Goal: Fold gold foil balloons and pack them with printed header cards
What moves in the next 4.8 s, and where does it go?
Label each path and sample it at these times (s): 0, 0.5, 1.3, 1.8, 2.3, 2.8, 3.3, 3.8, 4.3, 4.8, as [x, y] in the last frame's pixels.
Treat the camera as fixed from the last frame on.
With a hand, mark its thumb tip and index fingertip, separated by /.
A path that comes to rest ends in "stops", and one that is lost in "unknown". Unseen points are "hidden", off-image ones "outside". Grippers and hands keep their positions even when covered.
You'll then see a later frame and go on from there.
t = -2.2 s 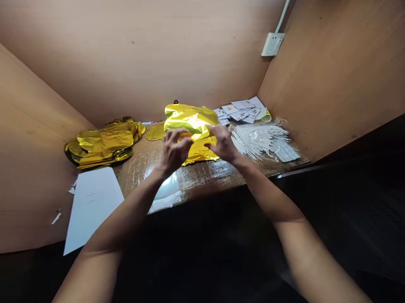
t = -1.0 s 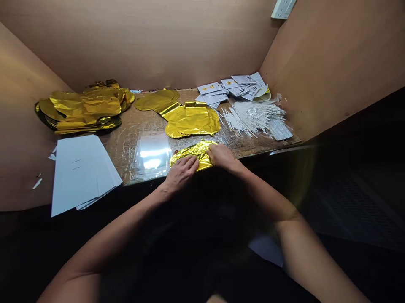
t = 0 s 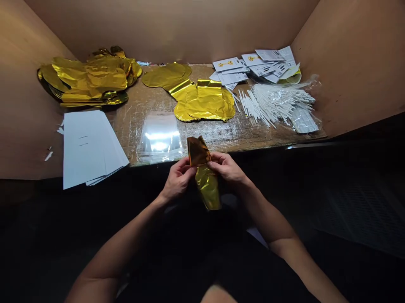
gold foil balloon: [202, 170] [195, 157] [185, 165] [148, 160] [189, 163] hidden hidden hidden hidden hidden
printed white header card: hidden hidden [95, 146] [76, 126] [185, 167] [200, 141] [192, 132] [195, 142] [203, 154] [198, 157]
white plastic straw: hidden hidden hidden hidden hidden hidden [237, 96] [211, 133] hidden hidden
left hand: [197, 168]/[199, 165] [194, 166]/[187, 152] [92, 147]/[61, 147] [82, 146]/[82, 148] unknown
right hand: [206, 165]/[204, 163] [196, 161]/[193, 154] [188, 162]/[194, 165] [158, 153]/[164, 156] [192, 156]/[199, 159] [207, 137]/[209, 141] [230, 107]/[234, 110] [205, 130]/[209, 137] [211, 150]/[206, 147] [205, 151]/[199, 148]

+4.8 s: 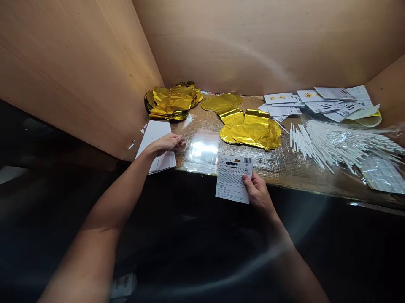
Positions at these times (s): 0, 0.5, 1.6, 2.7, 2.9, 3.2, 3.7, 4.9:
printed white header card: [234, 178] [218, 184] [235, 186] [254, 186] [256, 184] [251, 173] [265, 176] [263, 158]
clear plastic bag: [197, 147] [212, 149] [232, 174] [254, 183] [255, 181] [251, 171] [265, 176] [263, 159]
left hand: [185, 137]/[183, 142] [213, 145]/[215, 149] [226, 165]/[227, 164] [260, 175]/[256, 174] [261, 173]/[257, 172] [255, 181]/[248, 168] [248, 178]/[259, 165] [262, 167]/[260, 169]
right hand: [243, 174]/[237, 170] [228, 174]/[220, 179] [245, 183]/[242, 182] [259, 200]/[255, 216] [261, 198]/[251, 212] [263, 193]/[261, 191] [254, 192]/[254, 193] [270, 178]/[266, 181]

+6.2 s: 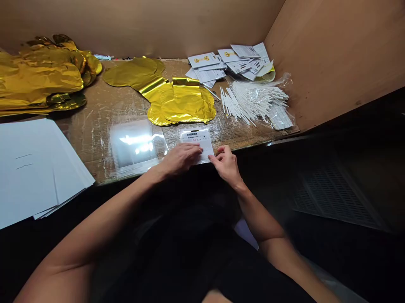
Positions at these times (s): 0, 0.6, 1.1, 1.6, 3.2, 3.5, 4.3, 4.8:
gold foil balloon: [182, 103] [178, 103] [183, 103] [187, 103] [151, 68] [142, 42] [165, 101] [172, 146]
left hand: [198, 158]/[202, 158] [173, 145]/[178, 145] [178, 109]/[176, 104] [189, 76]/[179, 73] [128, 14]/[128, 9] outside [161, 133]/[168, 130] [170, 171]/[176, 171]
right hand: [208, 156]/[214, 156] [190, 118]/[190, 115] [190, 119]/[190, 113] [187, 121]/[189, 114] [158, 26]/[169, 41] [177, 20]/[182, 15] [192, 128]/[186, 129] [194, 163]/[188, 165]

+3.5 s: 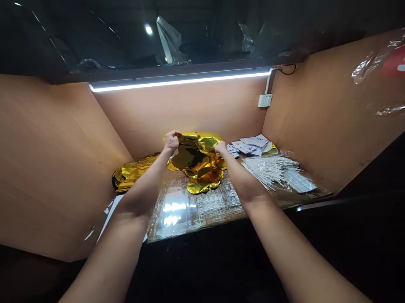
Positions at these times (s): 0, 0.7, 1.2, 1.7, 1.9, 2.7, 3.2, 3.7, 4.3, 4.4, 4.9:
gold foil balloon: [193, 151] [201, 177] [203, 207] [206, 208] [205, 205] [211, 203] [211, 228] [203, 216] [194, 233] [192, 235] [165, 231]
printed white header card: hidden hidden hidden hidden hidden hidden hidden hidden hidden [126, 223] [134, 204]
left hand: [181, 136]/[182, 135] [198, 197]/[202, 195] [202, 233]/[207, 233] [202, 226]/[205, 229] [200, 212]/[201, 208] [207, 212]/[208, 213] [200, 219]/[202, 221] [205, 228]/[204, 220] [148, 215]/[144, 210] [127, 220]/[115, 220] [134, 223]/[132, 223]
right hand: [208, 141]/[211, 138] [218, 193]/[214, 194] [222, 226]/[217, 228] [225, 217]/[222, 219] [215, 202]/[218, 206] [215, 207]/[222, 209] [213, 211]/[216, 213] [209, 221]/[208, 218] [206, 228]/[210, 232] [206, 230]/[211, 233] [176, 227]/[181, 228]

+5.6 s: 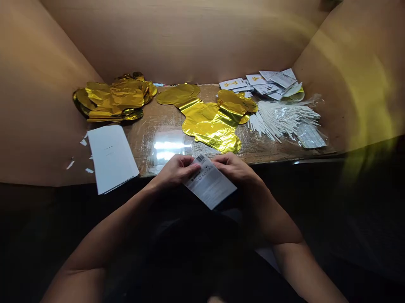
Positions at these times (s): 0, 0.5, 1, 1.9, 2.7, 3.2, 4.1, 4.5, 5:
printed white header card: [209, 182] [204, 164] [204, 158] [209, 171] [191, 154] [209, 175] [202, 186] [204, 176] [213, 165]
clear plastic bag: hidden hidden hidden [166, 152] [160, 151] [170, 141] [197, 174] [203, 173] [213, 163]
white plastic straw: hidden [256, 130] [231, 151] hidden hidden hidden hidden hidden hidden
left hand: [202, 168]/[197, 173] [202, 150]/[187, 142] [197, 141]/[192, 141] [158, 152]/[152, 156] [157, 142]/[149, 139] [186, 153]/[185, 157] [196, 164]/[195, 165] [203, 161]/[201, 160] [215, 170]/[206, 160]
right hand: [207, 166]/[209, 170] [255, 132]/[256, 135] [234, 153]/[238, 161] [217, 170]/[211, 164] [200, 153]/[194, 150] [214, 164]/[207, 166] [210, 181]/[208, 177] [213, 177]/[215, 170] [220, 176]/[220, 186]

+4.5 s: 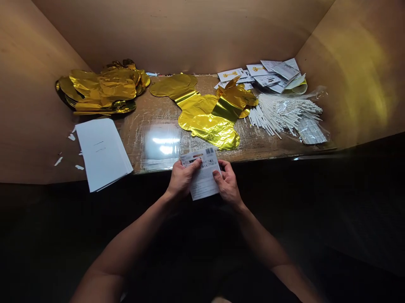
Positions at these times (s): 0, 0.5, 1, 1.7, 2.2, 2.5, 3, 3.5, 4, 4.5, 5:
gold foil balloon: [224, 115] [224, 115] [224, 115] [224, 115] [224, 115] [224, 115] [224, 115] [225, 117] [231, 96] [211, 146] [207, 140]
printed white header card: [202, 173] [212, 162] [217, 162] [214, 138] [213, 143] [216, 153] [235, 103] hidden hidden hidden hidden
clear plastic bag: [201, 170] [211, 160] [217, 162] [214, 140] [213, 143] [216, 153] [235, 103] hidden hidden hidden hidden
left hand: [201, 158]/[199, 157] [214, 168]/[205, 156] [215, 178]/[217, 164] [211, 148]/[211, 151] [209, 153]/[212, 156] [213, 171]/[213, 169] [200, 152]/[204, 151] [230, 93]/[223, 94] [225, 71]/[226, 64] [198, 164]/[205, 166] [210, 158]/[214, 145]
right hand: [211, 174]/[213, 167] [219, 173]/[218, 183] [220, 174]/[219, 185] [216, 160]/[209, 162] [246, 155]/[243, 155] [228, 172]/[228, 171] [253, 109]/[252, 109] [238, 95]/[245, 101] [249, 69]/[251, 56] [225, 165]/[218, 164] [221, 141]/[223, 147]

